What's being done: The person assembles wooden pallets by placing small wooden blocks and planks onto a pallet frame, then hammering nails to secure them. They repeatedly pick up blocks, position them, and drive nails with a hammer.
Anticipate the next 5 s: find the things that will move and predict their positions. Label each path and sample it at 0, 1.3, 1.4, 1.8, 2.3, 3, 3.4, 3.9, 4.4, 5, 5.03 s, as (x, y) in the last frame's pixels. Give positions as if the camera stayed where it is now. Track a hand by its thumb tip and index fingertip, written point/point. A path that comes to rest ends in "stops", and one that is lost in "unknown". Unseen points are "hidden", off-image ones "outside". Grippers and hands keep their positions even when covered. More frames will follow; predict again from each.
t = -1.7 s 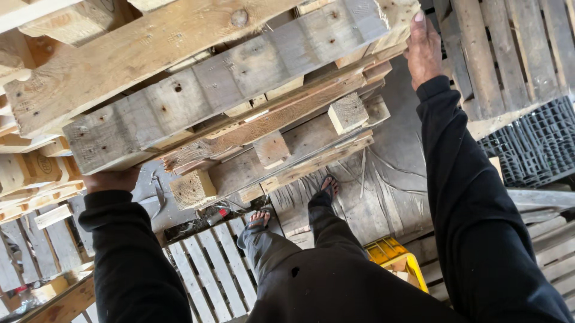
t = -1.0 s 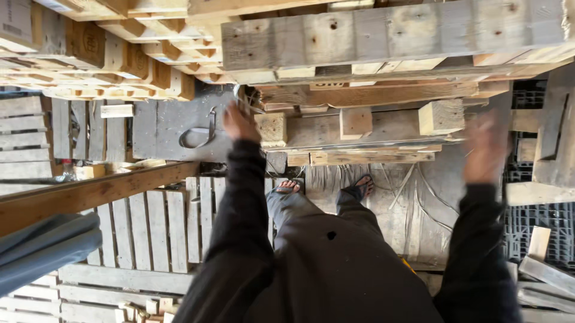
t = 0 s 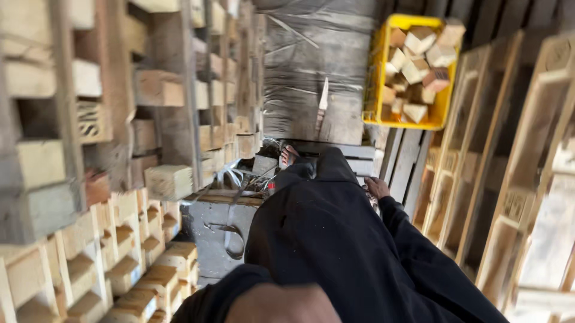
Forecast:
tan wooden block with SM stamp: hidden outside outside outside outside (556, 306) outside outside stops
pale wooden block with SM stamp: hidden outside outside outside outside (543, 236) (507, 224) (506, 220) (526, 232) (516, 234) (515, 231)
left hand: outside/(338, 322) (464, 224)/(461, 227) (480, 224)/(477, 228) (528, 238)/(531, 236) (567, 221)/outside (510, 225)/(553, 219) (484, 212)/(524, 216) (489, 211)/(517, 188) (491, 216)/(492, 207) (497, 239)/(513, 214) (497, 239)/(511, 213)
right hand: (363, 169)/(361, 170) (477, 236)/(474, 226) (486, 245)/(483, 236) (564, 264)/outside outside/(569, 298) (489, 285)/(486, 296) (478, 272)/(514, 284) (485, 258)/(526, 269) (549, 247)/(534, 232) (487, 239)/(528, 245) (487, 240)/(527, 241)

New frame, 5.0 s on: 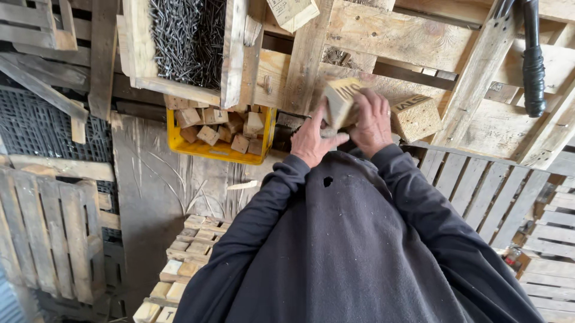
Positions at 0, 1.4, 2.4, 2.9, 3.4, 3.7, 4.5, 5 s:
tan wooden block with SM stamp: (416, 118) (421, 115) (439, 120) (439, 120) (439, 120) (411, 117) (412, 113) (416, 108)
pale wooden block with small print: (293, 12) (293, 12) (324, 127) (390, 159) (470, 171) (449, 133) (517, 144) (566, 130)
claw hammer with black handle: (532, 54) (532, 54) (532, 54) (532, 54) (532, 54) (532, 54) (532, 54) (532, 29)
left hand: (342, 137)/(320, 101) (315, 56)/(274, 13) (313, 151)/(298, 146) (346, 195)/(350, 169) (451, 128)/(459, 114) (440, 119)/(445, 112) (445, 117)/(450, 109) (454, 98)/(464, 89)
right hand: (356, 122)/(356, 94) (423, 137)/(435, 93) (336, 176)/(341, 115) (397, 190)/(413, 157) (480, 181)/(488, 174) (431, 160)/(437, 160) (477, 149)/(512, 144) (547, 82)/(542, 80)

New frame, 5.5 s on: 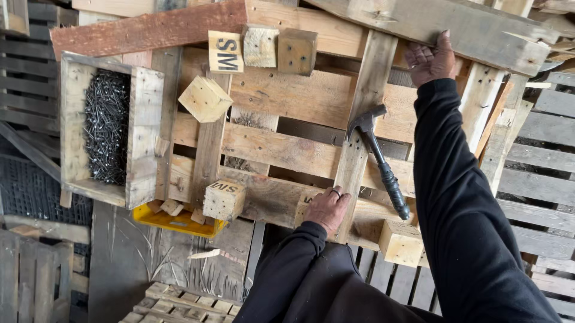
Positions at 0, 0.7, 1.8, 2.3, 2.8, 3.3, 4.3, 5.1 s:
tan wooden block with SM stamp: (308, 205) (297, 225) hidden hidden hidden hidden hidden hidden
pale wooden block with SM stamp: (224, 199) (224, 199) (224, 199) (231, 185) (229, 201) hidden hidden hidden
weathered gray wooden plank: (440, 25) (412, 211) (311, 211) (329, 217) (305, 214) (313, 231) (326, 244) (335, 252)
left hand: (344, 203)/(348, 194) (335, 228)/(332, 199) (246, 215)/(245, 224) (242, 210)/(208, 185) (240, 199)/(221, 169) (201, 200)/(195, 185) (369, 267)/(388, 227) (370, 272)/(388, 239)
right hand: (453, 22)/(433, 29) (447, 228)/(445, 216) (419, 247)/(431, 237) (296, 237)/(296, 202) (294, 228)/(285, 189) (282, 242)/(283, 209) (372, 253)/(395, 227) (375, 255)/(386, 233)

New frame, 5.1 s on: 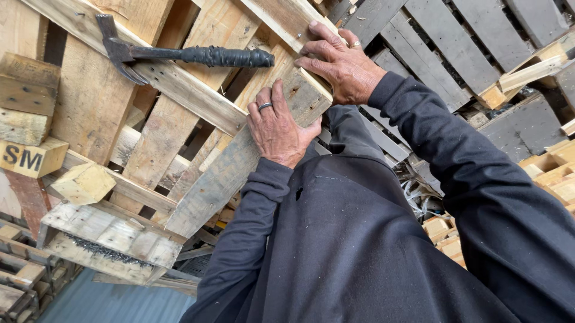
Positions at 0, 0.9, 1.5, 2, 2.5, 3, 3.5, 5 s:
claw hammer with black handle: (184, 56) (184, 56) (184, 56) (184, 56) (184, 56) (167, 32) hidden (348, 136)
weathered gray wooden plank: (244, 154) (247, 152) (249, 152) (248, 152) (237, 155) (220, 167) (220, 167) (236, 159)
few steel nails: hidden hidden hidden hidden hidden (212, 158) (206, 181) (316, 69)
left hand: (319, 116)/(278, 78) (316, 122)/(274, 81) (317, 117)/(274, 80) (320, 118)/(276, 79) (303, 109)/(265, 79) (206, 146)/(209, 135) (213, 161)/(212, 146) (317, 73)/(320, 60)
right hand: (324, 88)/(297, 62) (328, 87)/(294, 65) (322, 93)/(294, 65) (325, 90)/(294, 63) (336, 76)/(302, 44) (224, 43)/outside unknown

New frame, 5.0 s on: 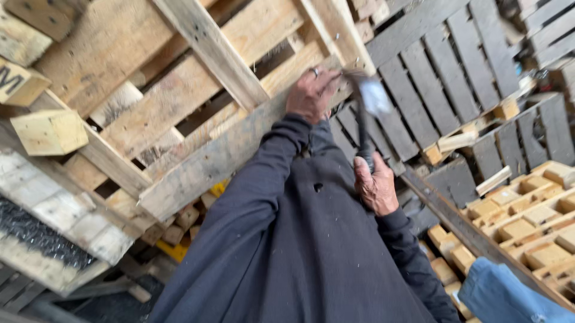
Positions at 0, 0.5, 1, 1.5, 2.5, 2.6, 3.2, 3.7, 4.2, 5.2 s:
claw hammer with black handle: (365, 126) (388, 108) (372, 118) (368, 118) (314, 87) (271, 109) (198, 161) (189, 157) (218, 146) (363, 128)
weathered gray wooden plank: (243, 144) (243, 140) (241, 139) (240, 145) (228, 129) stops
handful of steel nails: hidden hidden hidden hidden hidden hidden hidden (73, 214) (55, 237) (278, 142)
left hand: (332, 84)/(338, 73) (304, 73)/(304, 45) (305, 70)/(298, 39) (306, 71)/(301, 37) (231, 61)/(207, 47) (137, 132)/(123, 130) (88, 201)/(81, 209) (76, 205)/(78, 209) (48, 237)/(41, 235) (275, 133)/(285, 131)
right hand: (363, 161)/(363, 165) (389, 147)/(386, 155) (378, 146)/(375, 157) (374, 146)/(376, 153) (338, 116)/(342, 117) (306, 129)/(314, 126) (244, 165)/(264, 161) (236, 161)/(250, 159) (262, 157)/(274, 158) (359, 155)/(360, 159)

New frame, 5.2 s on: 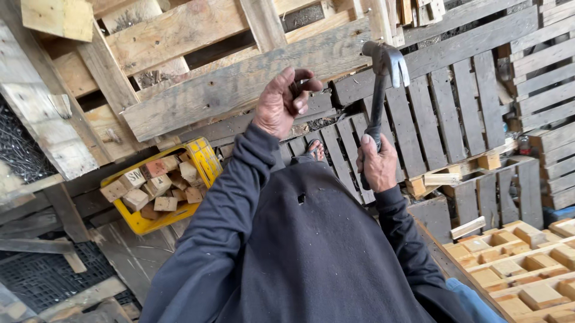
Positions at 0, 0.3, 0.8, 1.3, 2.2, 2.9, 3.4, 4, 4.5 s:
claw hammer with black handle: (378, 99) (368, 100) (358, 120) (358, 119) (378, 124) (399, 108) (374, 118) (308, 59) (277, 9)
weathered gray wooden plank: (247, 79) (247, 79) (255, 86) (253, 87) (253, 87) (254, 93) (252, 89) (237, 77) (237, 77)
handful of steel nails: (296, 88) (326, 58) (323, 58) (345, 74) (303, 34) hidden hidden (171, 84) hidden
left hand: (296, 76)/(304, 80) (333, 68)/(330, 60) (342, 74)/(343, 65) (348, 78)/(351, 70) (305, 34)/(306, 29) (313, 37)/(313, 24) (315, 28)/(320, 21) (154, 61)/(160, 52) (234, 145)/(238, 142)
right hand: (364, 136)/(362, 144) (358, 130)/(357, 140) (344, 147)/(343, 151) (346, 152)/(344, 158) (356, 149)/(352, 144) (376, 143)/(366, 154) (349, 148)/(346, 159) (321, 98)/(335, 90) (293, 34)/(290, 11)

